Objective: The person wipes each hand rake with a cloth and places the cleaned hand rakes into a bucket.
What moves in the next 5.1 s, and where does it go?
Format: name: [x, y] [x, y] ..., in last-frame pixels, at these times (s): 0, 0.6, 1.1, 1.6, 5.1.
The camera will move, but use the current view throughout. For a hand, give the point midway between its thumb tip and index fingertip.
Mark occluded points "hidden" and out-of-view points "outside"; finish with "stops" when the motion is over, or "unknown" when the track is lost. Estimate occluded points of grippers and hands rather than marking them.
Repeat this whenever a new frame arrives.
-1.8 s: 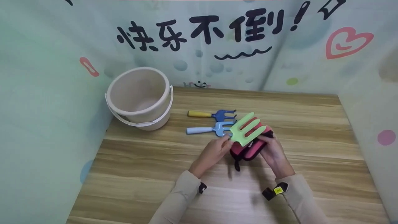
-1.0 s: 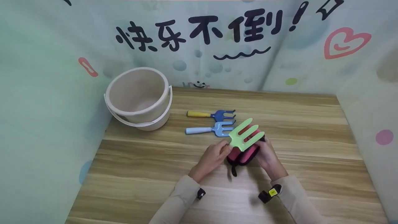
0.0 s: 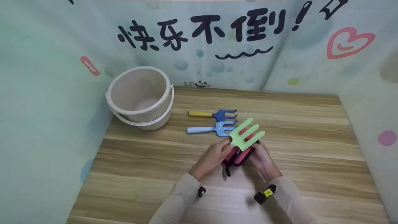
pink cloth with black trim: [241, 151] [254, 140] [254, 144] [241, 153] hidden
right hand: [245, 133] [256, 127] [255, 128] [241, 137] unknown

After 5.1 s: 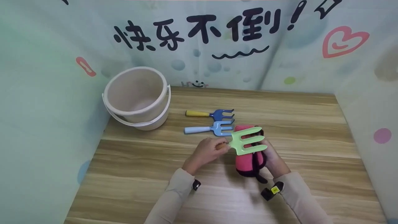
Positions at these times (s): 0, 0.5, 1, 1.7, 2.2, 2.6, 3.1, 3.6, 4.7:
green hand rake with wooden handle: [235, 144] [235, 144] [231, 144] [221, 144] [213, 137] [187, 123] [148, 104] [136, 103] hidden
pink cloth with black trim: hidden hidden hidden [264, 148] [259, 152] [258, 158] stops
left hand: [227, 143] [227, 144] [225, 141] [215, 144] [207, 138] [182, 126] [142, 110] [129, 104] [136, 97]

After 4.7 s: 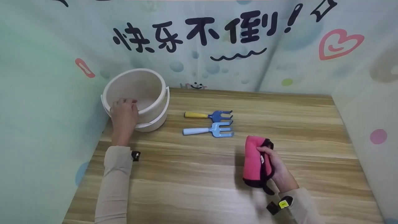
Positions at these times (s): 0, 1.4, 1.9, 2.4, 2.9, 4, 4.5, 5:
pink cloth with black trim: [256, 162] [253, 160] [251, 157] [239, 147] [238, 145] [255, 141] [243, 148] [242, 148]
light blue hand rake: [209, 130] [209, 132] [217, 133] [223, 136] [224, 138] [226, 144] stops
left hand: [135, 98] [204, 130] [214, 133] [223, 135] [224, 139] [224, 145] [225, 141] [227, 141]
right hand: [256, 144] [251, 143] [249, 135] [236, 135] [235, 136] [254, 134] [240, 138] [239, 136]

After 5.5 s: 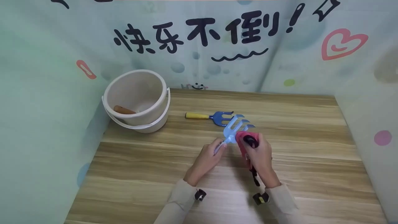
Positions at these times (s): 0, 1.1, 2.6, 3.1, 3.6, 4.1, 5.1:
pink cloth with black trim: [247, 144] [252, 138] [237, 139] [243, 133] [246, 133] [254, 132] [236, 139]
left hand: [225, 142] [223, 141] [224, 140] [222, 142] [225, 143] [217, 139] [221, 139]
right hand: [246, 136] [252, 132] [236, 133] [243, 128] [245, 126] [251, 127] [234, 133]

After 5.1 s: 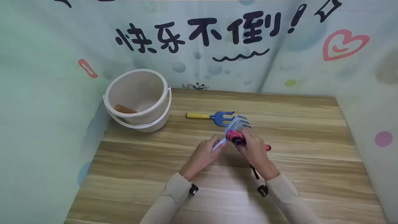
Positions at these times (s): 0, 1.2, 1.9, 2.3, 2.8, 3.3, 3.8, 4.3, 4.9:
pink cloth with black trim: [237, 139] [247, 133] [239, 141] [235, 142] [236, 140] [241, 136] [247, 132] [255, 132] [237, 141]
right hand: [235, 133] [247, 127] [239, 132] [233, 134] [236, 132] [243, 128] [247, 126] [254, 127] [237, 133]

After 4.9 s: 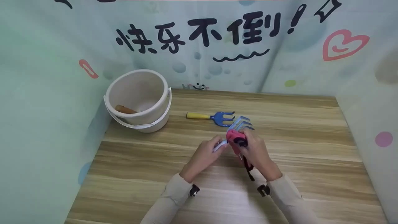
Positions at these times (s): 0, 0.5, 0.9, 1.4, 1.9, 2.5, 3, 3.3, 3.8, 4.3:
pink cloth with black trim: [237, 141] [242, 136] [247, 134] [252, 134] [242, 135] [230, 141] [236, 139] [240, 133] [244, 131] [241, 141]
right hand: [237, 133] [243, 127] [247, 126] [252, 126] [243, 126] [231, 130] [240, 128] [242, 126] [249, 127] [243, 130]

